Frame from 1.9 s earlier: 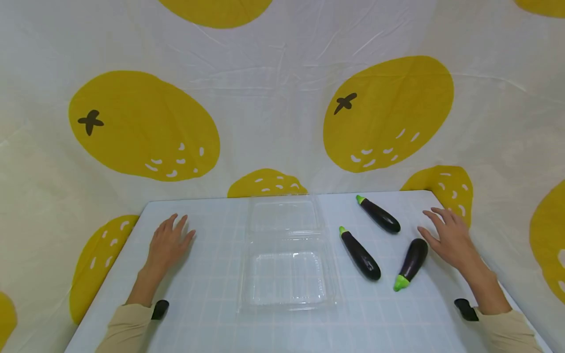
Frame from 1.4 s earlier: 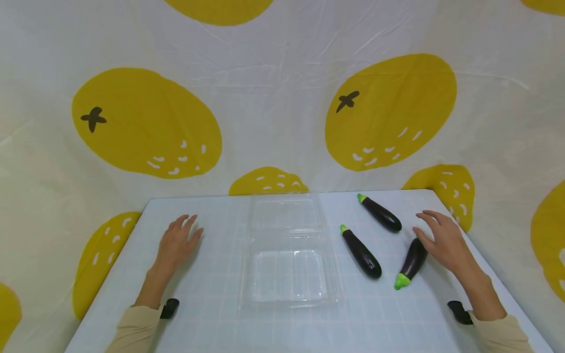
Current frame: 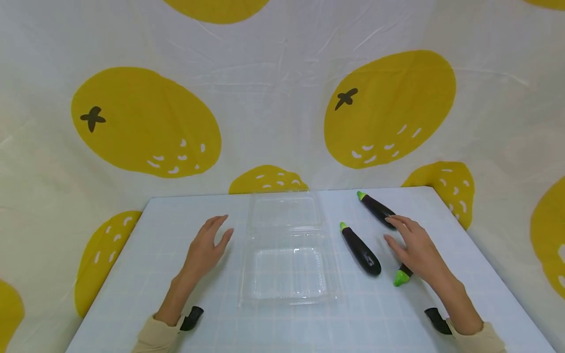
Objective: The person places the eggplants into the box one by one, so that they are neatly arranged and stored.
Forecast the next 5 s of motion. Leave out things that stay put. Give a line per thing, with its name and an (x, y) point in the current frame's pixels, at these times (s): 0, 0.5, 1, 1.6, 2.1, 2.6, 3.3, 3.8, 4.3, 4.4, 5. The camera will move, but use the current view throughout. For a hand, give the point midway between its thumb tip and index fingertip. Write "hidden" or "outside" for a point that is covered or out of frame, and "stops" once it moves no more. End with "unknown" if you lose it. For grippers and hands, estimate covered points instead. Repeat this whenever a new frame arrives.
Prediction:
purple eggplant with green stem: (361, 250) (361, 250) (361, 250) (360, 250) (360, 250) (360, 250) (356, 244) (353, 237) (345, 233) (343, 232) (323, 234)
left hand: (227, 226) (237, 232) (241, 237) (242, 242) stops
right hand: (388, 232) (377, 237) (366, 243) (357, 251) (356, 253) (360, 252) (360, 248) (356, 242) (349, 239) (347, 239) (329, 242)

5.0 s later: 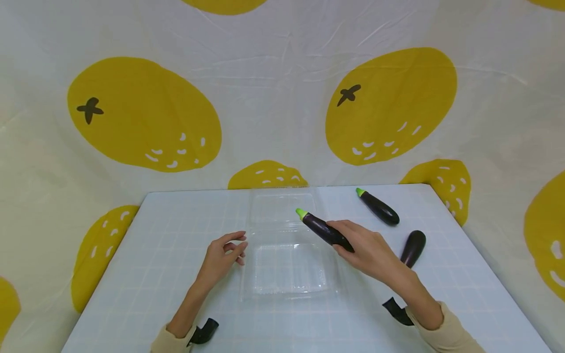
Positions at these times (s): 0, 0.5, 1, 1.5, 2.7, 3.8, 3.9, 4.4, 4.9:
purple eggplant with green stem: (325, 230) (310, 239) (297, 250) (290, 268) (288, 284) stops
right hand: (331, 238) (315, 245) (303, 256) (296, 273) (292, 286) (309, 260) (311, 257) (323, 244) (335, 229)

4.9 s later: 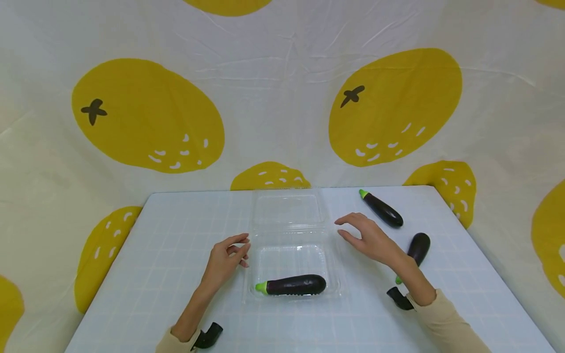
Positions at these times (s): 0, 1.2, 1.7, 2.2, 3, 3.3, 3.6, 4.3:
purple eggplant with green stem: (381, 208) (380, 208) (381, 207) (380, 206) (379, 207) (375, 208) (372, 209) (362, 215)
right hand: (338, 231) (370, 205) (380, 205) (383, 209) (382, 211) (379, 212) (377, 213) (370, 219)

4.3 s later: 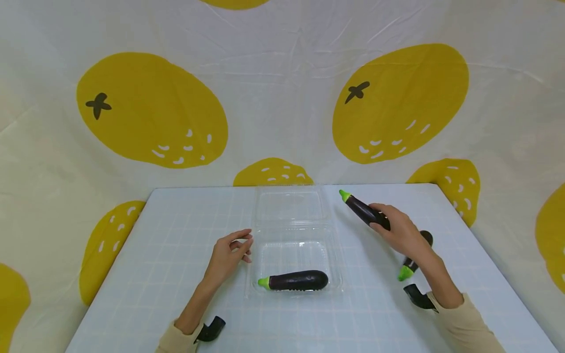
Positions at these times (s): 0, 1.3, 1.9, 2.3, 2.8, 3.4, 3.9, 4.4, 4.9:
purple eggplant with green stem: (365, 212) (329, 229) (307, 238) (299, 247) (295, 258) (296, 262) stops
right hand: (373, 216) (337, 235) (316, 244) (305, 254) (302, 262) (302, 264) (301, 265) (304, 262) (315, 253)

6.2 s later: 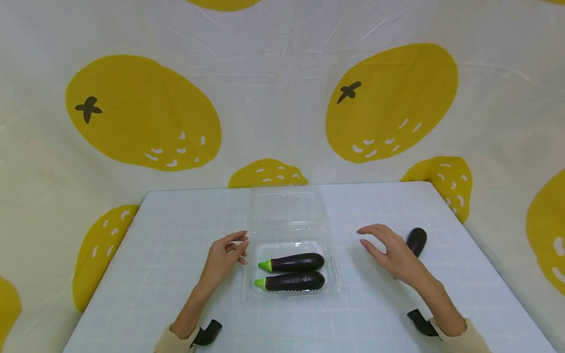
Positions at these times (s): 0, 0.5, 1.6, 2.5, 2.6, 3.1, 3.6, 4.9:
purple eggplant with green stem: (414, 247) (414, 247) (412, 252) (414, 254) (414, 254) (413, 254) (411, 251) (395, 242)
right hand: (361, 241) (382, 242) (408, 250) (414, 261) (414, 262) (412, 260) (407, 255) (391, 245)

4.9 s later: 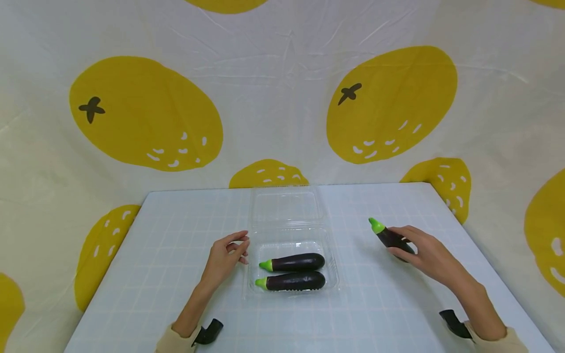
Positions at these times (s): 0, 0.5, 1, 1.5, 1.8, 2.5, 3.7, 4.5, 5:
purple eggplant with green stem: (395, 242) (383, 237) (370, 232) (356, 229) (347, 227) (323, 227) (294, 238) (290, 245) (291, 250)
right hand: (391, 245) (380, 240) (368, 236) (355, 234) (344, 233) (319, 234) (292, 244) (287, 251) (287, 251)

